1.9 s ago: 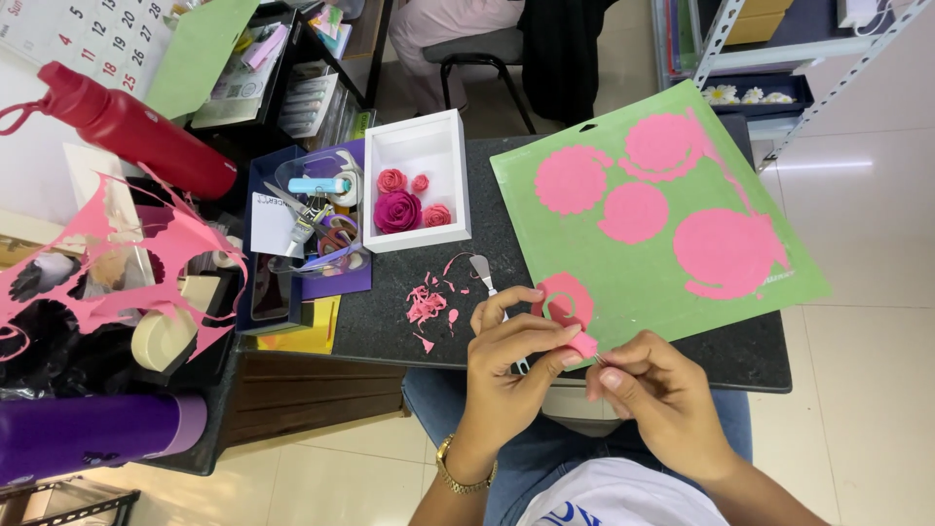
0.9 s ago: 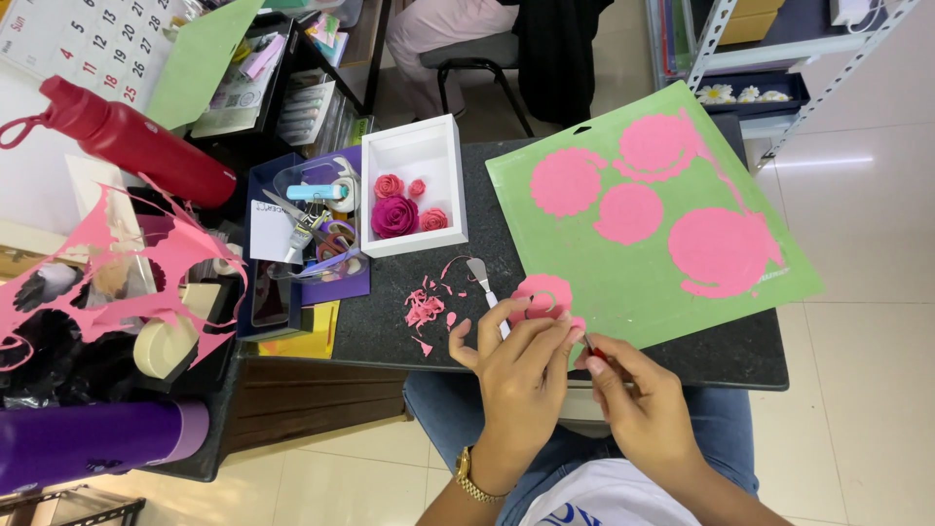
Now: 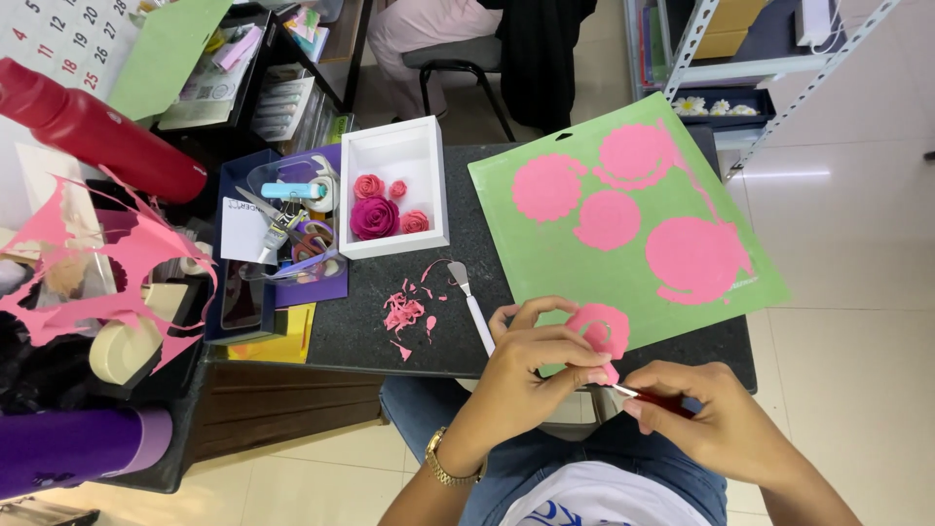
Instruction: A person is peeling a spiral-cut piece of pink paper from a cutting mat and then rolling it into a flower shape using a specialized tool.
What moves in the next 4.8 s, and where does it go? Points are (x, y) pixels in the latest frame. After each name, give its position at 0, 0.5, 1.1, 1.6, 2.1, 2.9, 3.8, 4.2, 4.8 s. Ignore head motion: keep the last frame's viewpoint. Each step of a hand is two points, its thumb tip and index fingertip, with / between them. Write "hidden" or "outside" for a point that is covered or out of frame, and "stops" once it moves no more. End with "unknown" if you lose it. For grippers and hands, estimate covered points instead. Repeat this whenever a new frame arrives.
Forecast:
pink paper spiral flower: (600, 336) (609, 336) (586, 319) (575, 314) (568, 316) (580, 306) (588, 316) (591, 334) (587, 332)
red-handled tweezers: (657, 402) (656, 404) (624, 366) (619, 368) (619, 394) (628, 382) (624, 360) (626, 387) (649, 394)
left hand: (604, 372)/(606, 369) (609, 374)/(612, 364) (592, 352)/(597, 346) (589, 350)/(591, 343) (590, 342)/(590, 343) (601, 328)/(601, 336) (603, 340)/(607, 346) (594, 363)/(601, 360) (590, 358)/(593, 358)
right hand: (625, 407)/(618, 407) (633, 408)/(619, 396) (638, 372)/(621, 359) (628, 379)/(620, 364) (622, 363)/(614, 382) (624, 358)/(604, 344) (635, 370)/(621, 366) (631, 395)/(614, 397) (620, 394)/(622, 377)

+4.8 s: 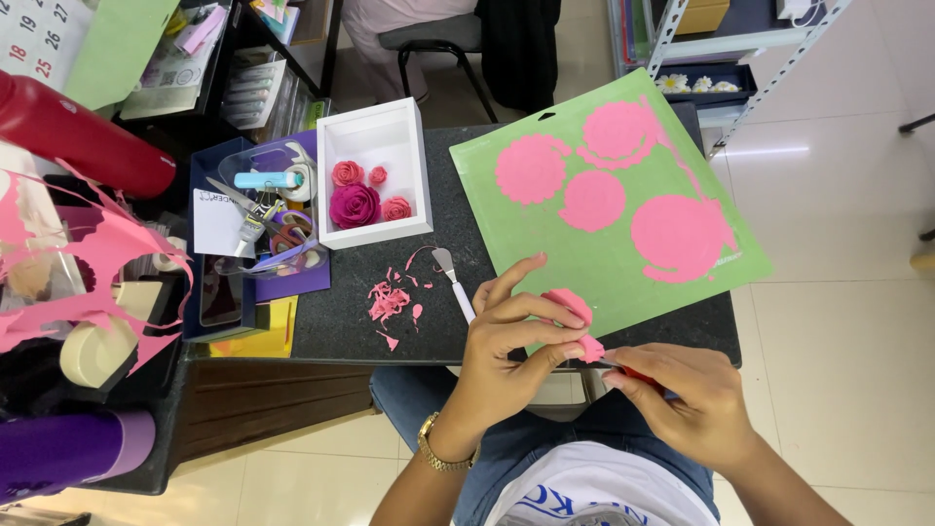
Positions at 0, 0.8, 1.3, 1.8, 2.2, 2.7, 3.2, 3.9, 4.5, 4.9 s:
pink paper spiral flower: (574, 316) (573, 307) (575, 308) (708, 279) (694, 279) (646, 312) (561, 357) (548, 352) (570, 337) (572, 347)
red-handled tweezers: (637, 376) (611, 386) (608, 356) (720, 358) (705, 359) (670, 331) (590, 372) (601, 370) (609, 368) (613, 382)
left hand: (578, 342)/(581, 343) (587, 331)/(591, 328) (582, 332)/(582, 323) (242, 311)/(208, 309) (252, 307)/(199, 302) (286, 325)/(272, 313) (453, 411)/(460, 392) (564, 379)/(561, 362) (579, 361)/(585, 352) (577, 360)/(576, 349)
right hand: (608, 377)/(610, 360) (612, 352)/(599, 346) (611, 354)/(593, 317) (734, 321)/(733, 274) (720, 324)/(714, 276) (679, 350)/(668, 306) (612, 387)/(587, 354) (605, 392)/(577, 365) (613, 381)/(618, 372) (615, 395)/(605, 364)

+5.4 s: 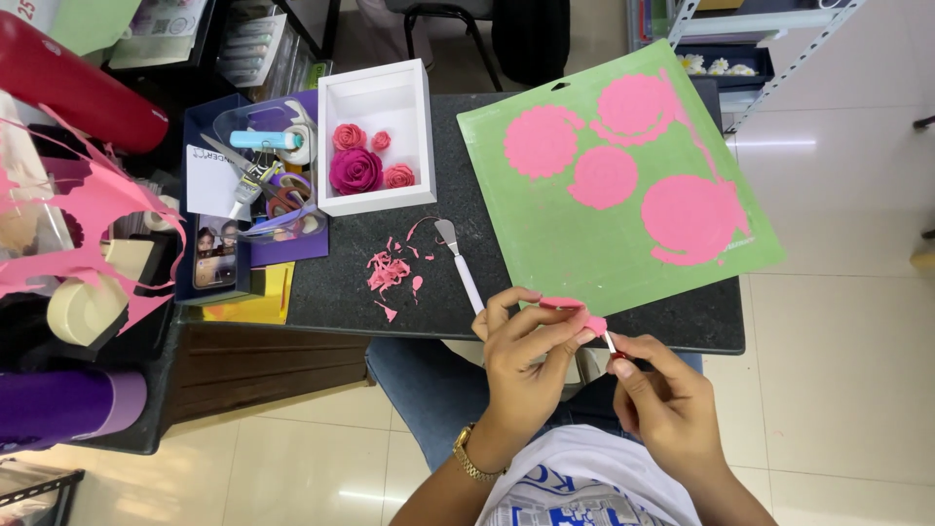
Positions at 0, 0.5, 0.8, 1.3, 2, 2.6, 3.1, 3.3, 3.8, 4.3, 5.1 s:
pink paper spiral flower: (580, 313) (579, 317) (574, 312) (574, 309) (574, 306) (576, 317) (581, 309) (583, 311) (590, 319) (588, 322) (599, 321)
red-handled tweezers: (615, 352) (611, 350) (612, 349) (609, 358) (625, 368) (636, 368) (632, 360) (639, 368) (645, 375) (635, 372) (636, 346)
left hand: (587, 326)/(589, 320) (573, 326)/(583, 326) (575, 322)/(581, 318) (580, 330)/(580, 329) (585, 324)/(592, 328) (590, 332)/(587, 339) (581, 325)/(597, 325) (584, 328)/(593, 329) (596, 335)/(600, 329) (587, 340)/(600, 341) (598, 326)/(600, 324)
right hand: (623, 367)/(611, 340) (616, 364)/(605, 335) (616, 362)/(608, 336) (612, 369)/(604, 343) (597, 364)/(596, 339) (617, 369)/(621, 359) (620, 363)/(619, 344) (616, 367)/(614, 352) (612, 375)/(612, 364) (619, 370)/(621, 357) (645, 359)/(643, 340)

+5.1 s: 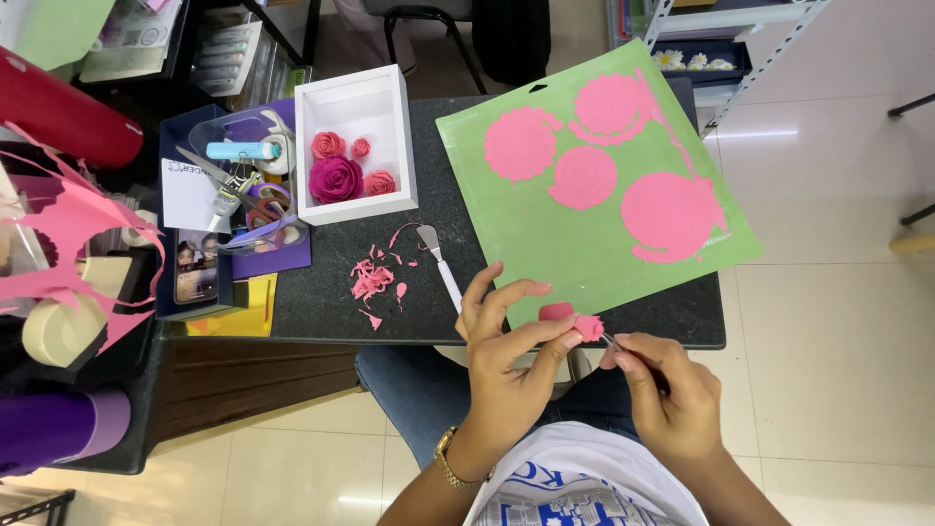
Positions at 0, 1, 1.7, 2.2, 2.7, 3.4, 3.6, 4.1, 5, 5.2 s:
pink paper spiral flower: (577, 323) (552, 298) (551, 306) (555, 311) (555, 325) (566, 319) (565, 319) (560, 316) (561, 322) (561, 309)
red-handled tweezers: (615, 346) (601, 340) (596, 351) (586, 342) (578, 356) (616, 361) (616, 358) (593, 340) (595, 342) (596, 335)
left hand: (574, 329)/(576, 327) (551, 304)/(549, 299) (543, 313)/(562, 312) (522, 315)/(559, 309) (545, 324)/(558, 312) (553, 328)/(569, 303) (541, 327)/(567, 303) (543, 320)/(566, 301) (535, 322)/(569, 308) (543, 311)/(571, 293)
right hand: (624, 359)/(621, 340) (594, 338)/(589, 312) (591, 360)/(572, 335) (594, 358)/(580, 326) (592, 369)/(570, 341) (590, 369)/(588, 334) (594, 364)/(590, 344) (600, 353)/(591, 332) (606, 353)/(593, 330) (601, 348)/(590, 319)

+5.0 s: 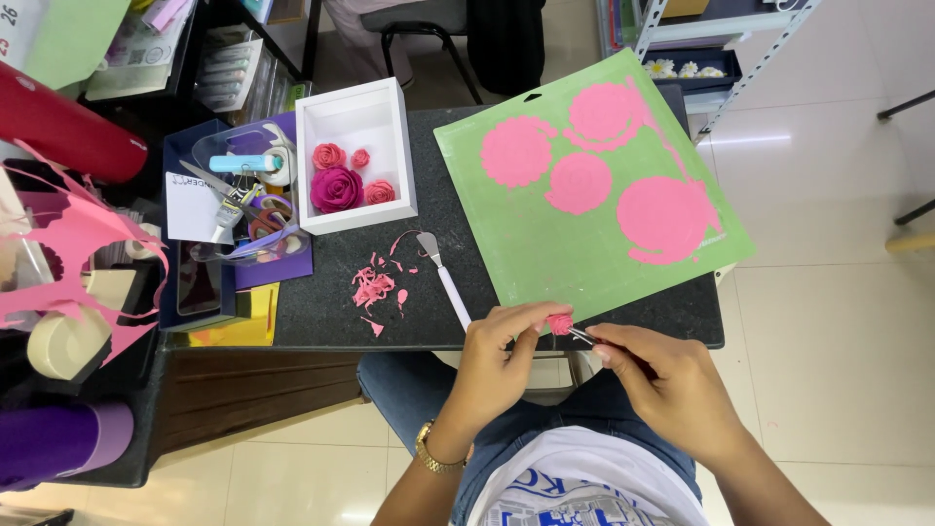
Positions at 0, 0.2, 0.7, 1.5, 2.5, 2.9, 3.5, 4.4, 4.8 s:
pink paper spiral flower: (560, 323) (560, 310) (557, 304) (556, 304) (557, 331) (548, 328) (558, 347) (563, 344) (572, 337)
red-handled tweezers: (593, 342) (595, 335) (581, 322) (575, 317) (579, 338) (574, 347) (586, 372) (611, 405) (592, 372)
left hand: (535, 323)/(567, 309) (542, 312)/(569, 293) (539, 314)/(565, 288) (535, 328)/(557, 284) (562, 337)/(575, 301) (542, 326)/(538, 278) (552, 347)/(571, 331) (562, 346)/(577, 322) (568, 344)/(581, 317)
right hand: (604, 353)/(591, 330) (600, 348)/(588, 319) (599, 335)/(580, 317) (587, 334)/(575, 314) (581, 342)/(573, 343) (576, 353)/(565, 352) (585, 376)/(565, 368) (591, 380)/(573, 369) (590, 376)/(576, 363)

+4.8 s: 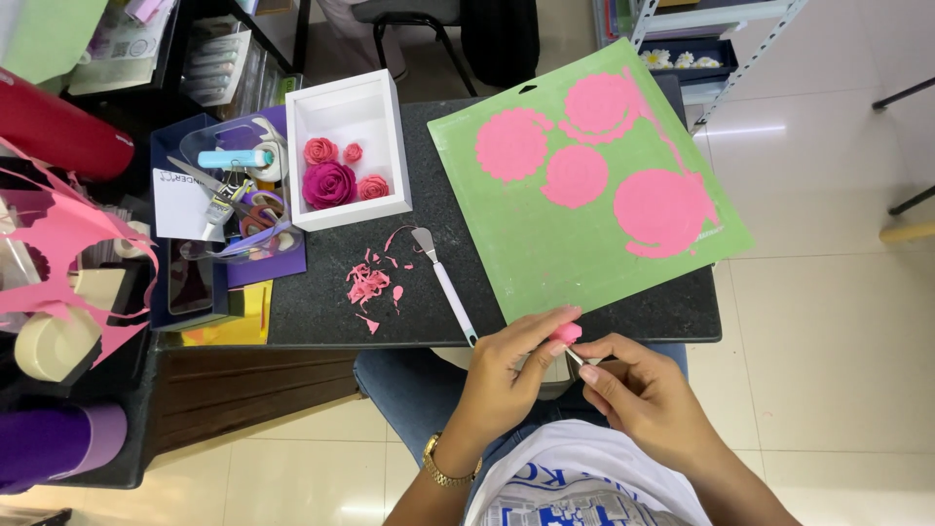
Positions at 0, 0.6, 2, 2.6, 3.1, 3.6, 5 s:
pink paper spiral flower: (567, 333) (571, 324) (564, 333) (578, 346) (577, 336) (583, 367) hidden
red-handled tweezers: (587, 368) (593, 348) (616, 315) (580, 346) (642, 332) (616, 329) (575, 368)
left hand: (562, 341)/(576, 313) (562, 336)/(577, 306) (566, 335)/(570, 310) (565, 333)/(574, 314) (568, 333)/(581, 310) (579, 348)/(607, 347) (583, 348)/(595, 358)
right hand: (585, 372)/(571, 360) (598, 355)/(575, 345) (610, 319)/(637, 275) (573, 351)/(554, 340) (636, 339)/(648, 303) (607, 336)/(617, 301) (549, 371)/(553, 356)

